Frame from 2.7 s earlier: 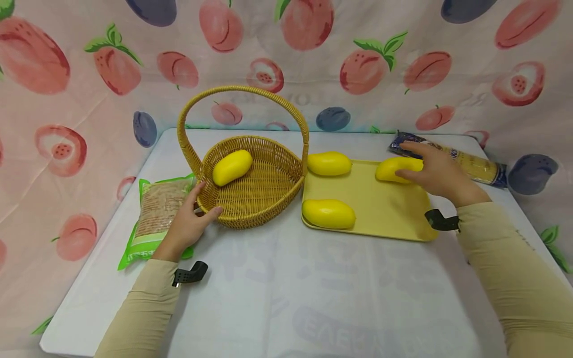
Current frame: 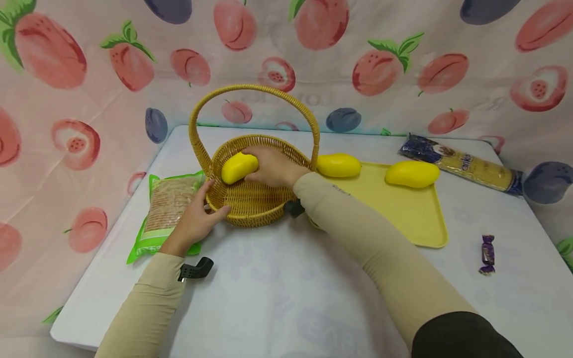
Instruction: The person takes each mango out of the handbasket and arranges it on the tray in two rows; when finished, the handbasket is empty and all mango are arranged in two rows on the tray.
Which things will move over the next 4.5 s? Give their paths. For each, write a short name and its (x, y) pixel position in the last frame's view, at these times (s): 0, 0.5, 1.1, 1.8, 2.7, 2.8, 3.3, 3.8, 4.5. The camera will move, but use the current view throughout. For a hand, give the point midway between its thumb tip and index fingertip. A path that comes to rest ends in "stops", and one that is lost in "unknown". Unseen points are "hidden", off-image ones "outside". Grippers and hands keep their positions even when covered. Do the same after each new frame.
yellow mango: (240, 167) (237, 169) (236, 171) (235, 172) (234, 170) (233, 169) (232, 170) (253, 182) (311, 207)
right hand: (245, 165) (242, 163) (240, 162) (242, 167) (241, 166) (241, 165) (240, 165) (260, 179) (317, 205)

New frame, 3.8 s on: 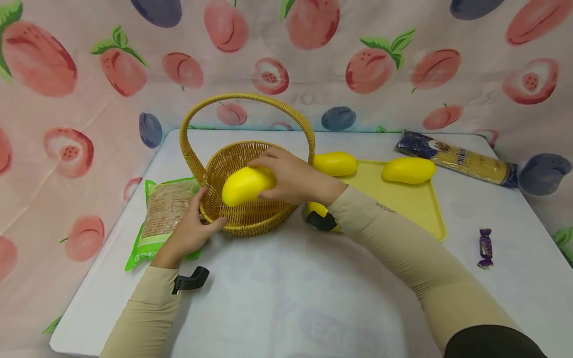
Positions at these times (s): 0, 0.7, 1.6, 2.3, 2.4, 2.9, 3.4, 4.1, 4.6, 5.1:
yellow mango: (248, 185) (307, 208) (381, 209) (404, 215) (405, 216) (409, 221) (418, 223) (422, 223) (420, 222) (416, 222)
right hand: (255, 181) (313, 206) (385, 209) (407, 213) (409, 214) (414, 220) (422, 221) (427, 220) (427, 221) (418, 217)

